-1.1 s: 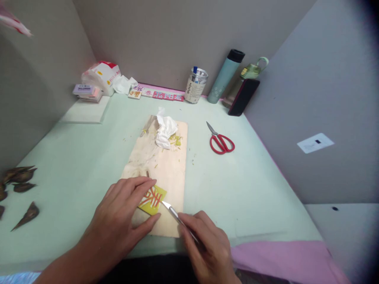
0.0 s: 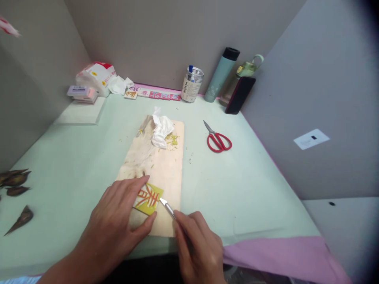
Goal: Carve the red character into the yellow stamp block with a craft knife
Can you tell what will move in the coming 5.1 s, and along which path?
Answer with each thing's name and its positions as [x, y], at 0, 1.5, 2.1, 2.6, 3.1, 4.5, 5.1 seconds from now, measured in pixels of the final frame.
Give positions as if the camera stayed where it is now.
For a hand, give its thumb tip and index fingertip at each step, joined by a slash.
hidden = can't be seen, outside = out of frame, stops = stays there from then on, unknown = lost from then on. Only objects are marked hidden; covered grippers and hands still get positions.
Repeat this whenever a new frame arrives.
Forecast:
silver craft knife: [175, 216] [176, 212] [176, 210] [189, 191] [169, 188] [167, 185] [182, 175]
left hand: [148, 204]/[148, 179] [148, 205]/[147, 180] [148, 201]/[148, 179] [148, 207]/[144, 177] [151, 206]/[142, 174] [144, 203]/[140, 175] [143, 201]/[138, 175]
right hand: [180, 226]/[172, 213] [182, 218]/[172, 210] [180, 215]/[171, 208] [180, 194]/[178, 188] [161, 197]/[158, 183] [162, 195]/[157, 182] [177, 179]/[173, 176]

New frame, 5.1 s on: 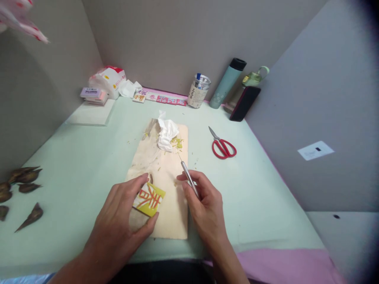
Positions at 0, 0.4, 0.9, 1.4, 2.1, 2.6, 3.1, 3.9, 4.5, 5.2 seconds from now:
silver craft knife: [190, 180] [188, 197] [180, 221] [178, 217] [179, 217] [179, 213] [176, 206] [175, 209] [176, 209] [178, 213]
left hand: [150, 204]/[147, 178] [151, 206]/[151, 178] [153, 205]/[154, 179] [154, 205]/[154, 180] [152, 205]/[154, 179] [153, 205]/[155, 179] [152, 206]/[155, 181] [161, 195]/[163, 201] [158, 174]/[154, 182] [155, 202]/[152, 201]
right hand: [185, 183]/[180, 180] [192, 206]/[185, 193] [187, 232]/[178, 218] [188, 231]/[179, 214] [188, 229]/[180, 215] [188, 226]/[180, 211] [197, 222]/[179, 204] [187, 224]/[176, 207] [188, 226]/[177, 207] [189, 228]/[180, 212]

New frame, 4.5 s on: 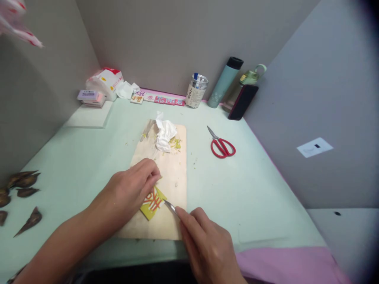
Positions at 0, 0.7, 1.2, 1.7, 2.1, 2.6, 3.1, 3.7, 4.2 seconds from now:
yellow stamp block with red character: [152, 202] [151, 202] [152, 202] [152, 202] [152, 201] [151, 201] [148, 194] stops
left hand: [157, 176]/[153, 183] [154, 204]/[150, 202] [154, 204]/[150, 199] [152, 204]/[147, 203] [151, 204]/[146, 204] [150, 205]/[143, 202] [145, 202]/[145, 183] stops
right hand: [188, 227]/[176, 208] [188, 229]/[180, 213] [189, 227]/[179, 212] [189, 224]/[178, 211] [188, 219]/[177, 206] [187, 211]/[176, 206] [183, 212]/[173, 206] [184, 211]/[173, 203] [182, 214]/[171, 203]

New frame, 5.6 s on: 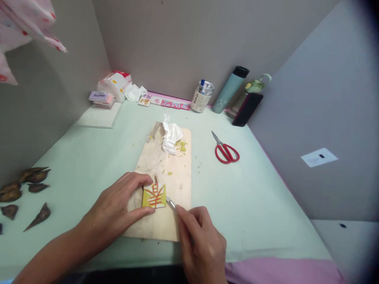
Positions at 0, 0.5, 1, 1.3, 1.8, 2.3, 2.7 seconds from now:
yellow stamp block with red character: [154, 196] [156, 202] [159, 199] [158, 198] [162, 201] [161, 201] [157, 199]
silver craft knife: [175, 207] [188, 196] [175, 196] [171, 197] [184, 196] [225, 180] [193, 185]
yellow rubber scrap: hidden hidden hidden hidden hidden [207, 191] [177, 193]
left hand: [150, 203]/[151, 184] [150, 209]/[152, 189] [159, 206]/[159, 189] [158, 202]/[159, 192] [157, 206]/[153, 195] [155, 207]/[149, 199] [154, 204]/[151, 195]
right hand: [187, 219]/[176, 205] [195, 202]/[187, 196] [175, 199]/[171, 208] [177, 199]/[170, 208] [177, 204]/[181, 215] [206, 185]/[207, 194] [196, 191]/[188, 180]

